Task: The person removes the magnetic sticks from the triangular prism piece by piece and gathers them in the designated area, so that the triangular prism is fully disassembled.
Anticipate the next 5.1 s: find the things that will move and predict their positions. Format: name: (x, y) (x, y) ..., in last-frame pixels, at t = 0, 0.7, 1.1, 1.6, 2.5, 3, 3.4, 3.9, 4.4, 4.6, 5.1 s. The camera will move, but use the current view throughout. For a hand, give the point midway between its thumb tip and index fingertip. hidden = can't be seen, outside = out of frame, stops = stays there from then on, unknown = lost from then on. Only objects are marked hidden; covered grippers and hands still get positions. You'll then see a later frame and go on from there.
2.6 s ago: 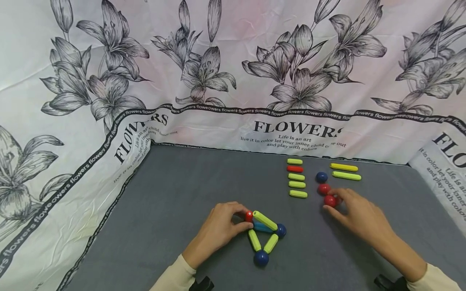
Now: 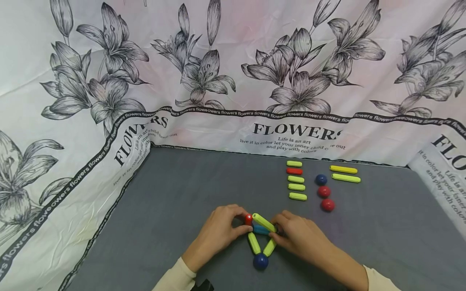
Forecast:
long lime-green magnetic stick: (264, 222) (270, 218) (280, 217) (301, 209) (355, 195) (355, 191) (350, 188) stops
right hand: (274, 230) (276, 229) (280, 229) (303, 217) (368, 201) (366, 194) (362, 189) (362, 187) (363, 187) (364, 187) (358, 179)

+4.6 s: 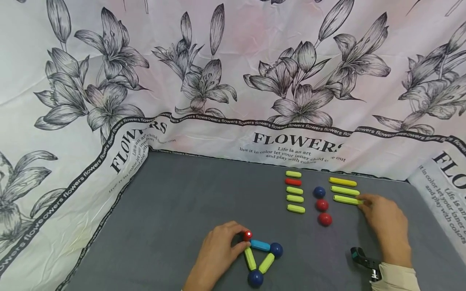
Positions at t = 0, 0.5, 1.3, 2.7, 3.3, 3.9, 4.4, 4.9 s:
short red magnetic stick: (248, 236) (248, 236) (247, 235) (262, 237) (281, 224) (298, 220) stops
dark blue magnetic ball: hidden hidden (243, 241) (257, 240) (258, 241) (258, 240) (260, 242) (262, 242)
short light-blue magnetic stick: (261, 245) (261, 245) (260, 245) (262, 260) stops
short lime-green magnetic stick: (250, 259) (250, 259) (250, 257) (248, 249) stops
short lime-green magnetic stick: (267, 263) (267, 263) (266, 263) (251, 272) stops
dark blue magnetic ball: (276, 250) (276, 250) (275, 248) (266, 280) stops
right hand: (363, 202) (357, 193) (279, 244) (262, 240) (280, 227) (303, 223) stops

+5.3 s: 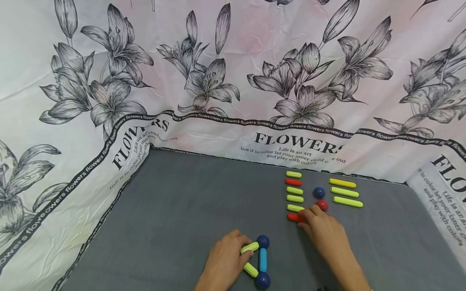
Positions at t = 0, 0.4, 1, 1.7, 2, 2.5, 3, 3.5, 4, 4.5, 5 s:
dark blue magnetic ball: (263, 242) (263, 242) (264, 245) (278, 243) (284, 243) (294, 242) (323, 240) (330, 237) stops
right hand: (300, 220) (272, 238) (264, 244) (261, 247) (267, 243) (292, 240) (320, 238) (330, 238) (328, 239) (328, 238) (284, 260)

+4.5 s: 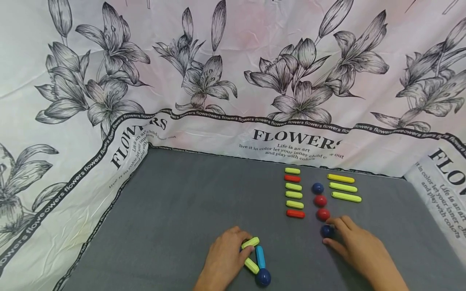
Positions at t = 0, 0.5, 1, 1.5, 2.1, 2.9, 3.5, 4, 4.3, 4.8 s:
short light-blue magnetic stick: (260, 257) (260, 257) (267, 261) (272, 273) (274, 272) (286, 267) (296, 231) (295, 225) stops
short lime-green magnetic stick: (250, 242) (250, 243) (248, 243) (246, 241) (246, 241) (247, 241) (247, 241) (248, 243) (255, 244) (264, 252)
dark blue magnetic ball: hidden hidden hidden hidden hidden hidden hidden (239, 248) (243, 248) (250, 244)
dark blue magnetic ball: (263, 277) (263, 277) (261, 278) (261, 276) (262, 272) (265, 272) (265, 272) (263, 276) (261, 280) (250, 285)
right hand: (327, 232) (283, 256) (267, 269) (271, 275) (272, 274) (283, 267) (298, 232) (298, 226) (297, 226) (277, 236)

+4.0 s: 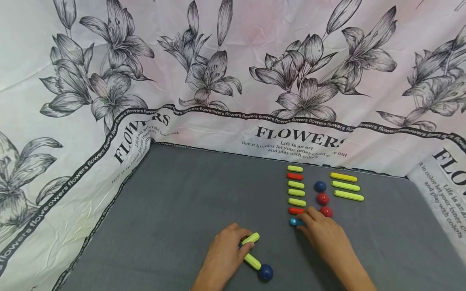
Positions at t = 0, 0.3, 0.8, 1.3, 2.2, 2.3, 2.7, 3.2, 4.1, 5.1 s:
short lime-green magnetic stick: (250, 239) (257, 241) (267, 249) (260, 255) (270, 251) (271, 250) (273, 249) (275, 251) (302, 239) (300, 237)
dark blue magnetic ball: (241, 245) (245, 245) (253, 241) (254, 241) (256, 243) (257, 243) (258, 245) (259, 247) stops
short lime-green magnetic stick: (253, 262) (254, 261) (251, 256) (245, 250) stops
dark blue magnetic ball: (265, 272) (263, 277) (252, 281) hidden hidden hidden hidden hidden hidden hidden
left hand: (258, 240) (261, 240) (264, 242) (256, 245) (257, 245) (257, 245) (258, 248) (259, 248) (257, 250) (251, 254)
right hand: (300, 224) (299, 224) (280, 233) (261, 255) (267, 250) (268, 249) (270, 250) (273, 250) (300, 239) (299, 239)

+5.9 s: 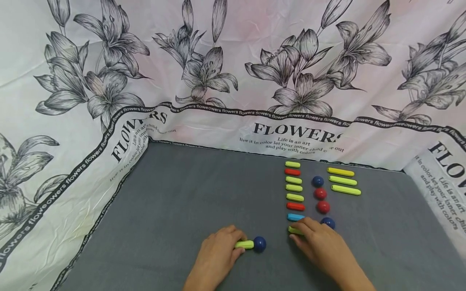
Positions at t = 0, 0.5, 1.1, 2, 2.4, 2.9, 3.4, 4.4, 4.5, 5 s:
dark blue magnetic ball: (259, 243) (261, 244) (281, 242) (312, 239) (330, 242) stops
short lime-green magnetic stick: (245, 244) (246, 245) (247, 246) (248, 246) (249, 246) (249, 245) (255, 253) (257, 256) (257, 255) (253, 255)
left hand: (250, 247) (252, 248) (252, 248) (254, 249) (254, 249) (254, 249) (253, 251) (251, 255) stops
right hand: (293, 233) (265, 242) (258, 247) (309, 238) (329, 243) (329, 244) (330, 245) (263, 255) (260, 254) (252, 255)

